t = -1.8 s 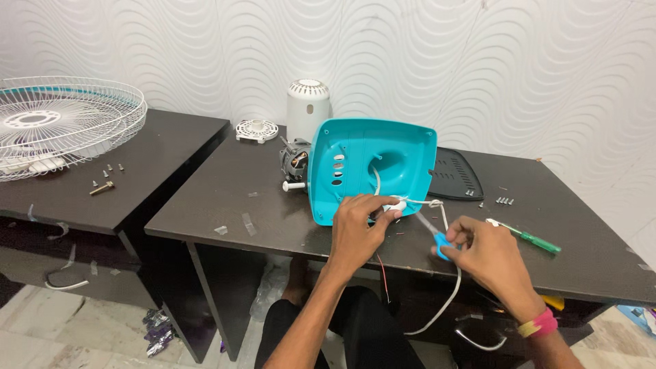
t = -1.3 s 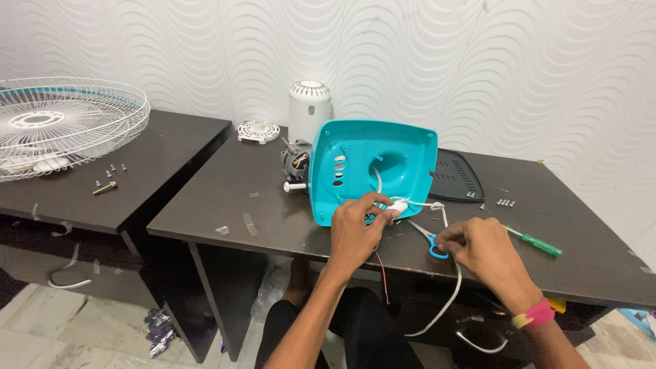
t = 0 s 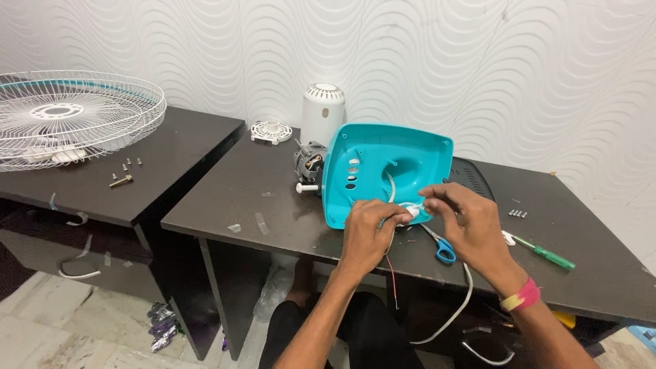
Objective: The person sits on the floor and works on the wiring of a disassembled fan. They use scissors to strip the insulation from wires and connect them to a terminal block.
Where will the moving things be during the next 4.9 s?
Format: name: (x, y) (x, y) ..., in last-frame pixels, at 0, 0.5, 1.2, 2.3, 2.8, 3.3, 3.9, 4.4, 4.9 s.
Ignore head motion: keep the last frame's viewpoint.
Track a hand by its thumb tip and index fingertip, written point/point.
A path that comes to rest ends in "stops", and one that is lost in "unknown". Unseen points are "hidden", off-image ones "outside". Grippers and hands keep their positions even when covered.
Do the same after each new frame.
push-button switch terminal block: hidden (377, 224) (373, 247) (352, 227) (356, 230) (354, 228) (358, 229) stops
white-sleeved bundle of coloured wires: (395, 212) (396, 209) (393, 217) (376, 221) stops
left hand: (404, 215)/(408, 215) (410, 218)/(401, 203) (388, 272)/(368, 225) (369, 255)/(344, 212) (373, 263)/(350, 216) (373, 262)/(349, 214) (374, 262)/(363, 223) (373, 261)/(367, 225) (374, 259)/(364, 219)
right hand: (433, 203)/(426, 191) (399, 216)/(397, 210) (411, 208)/(411, 203) (381, 227)/(382, 221) (382, 227)/(383, 221) (382, 227)/(383, 221) (380, 228)/(379, 221) stops

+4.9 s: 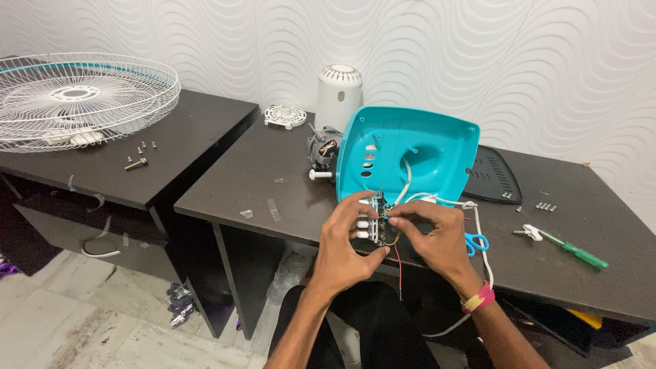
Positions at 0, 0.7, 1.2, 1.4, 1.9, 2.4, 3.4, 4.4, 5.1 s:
left hand: (387, 251)/(377, 209) (382, 248)/(379, 217) (382, 249)/(380, 218) (383, 249)/(380, 215) (383, 250)/(380, 213) (394, 252)/(382, 215) (391, 253)/(383, 217) (387, 251)/(386, 220) (386, 250)/(384, 224)

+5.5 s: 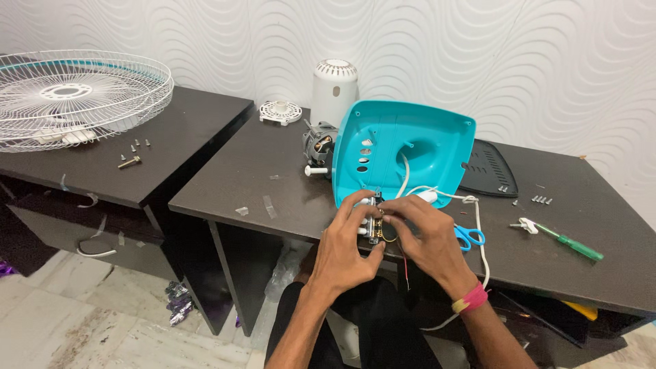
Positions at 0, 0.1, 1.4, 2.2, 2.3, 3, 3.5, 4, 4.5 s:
left hand: (381, 246)/(376, 215) (383, 243)/(370, 207) (383, 246)/(368, 197) (384, 249)/(369, 197) (385, 249)/(370, 196) (385, 247)/(368, 194) (385, 243)/(376, 195) (387, 244)/(372, 194) (388, 241)/(371, 191)
right hand: (388, 219)/(385, 203) (388, 219)/(390, 203) (385, 218)/(378, 207) (389, 221)/(385, 217) (388, 224)/(386, 218) (388, 221)/(390, 207) (392, 212)/(397, 207) (395, 213)/(394, 205) (390, 214)/(388, 203)

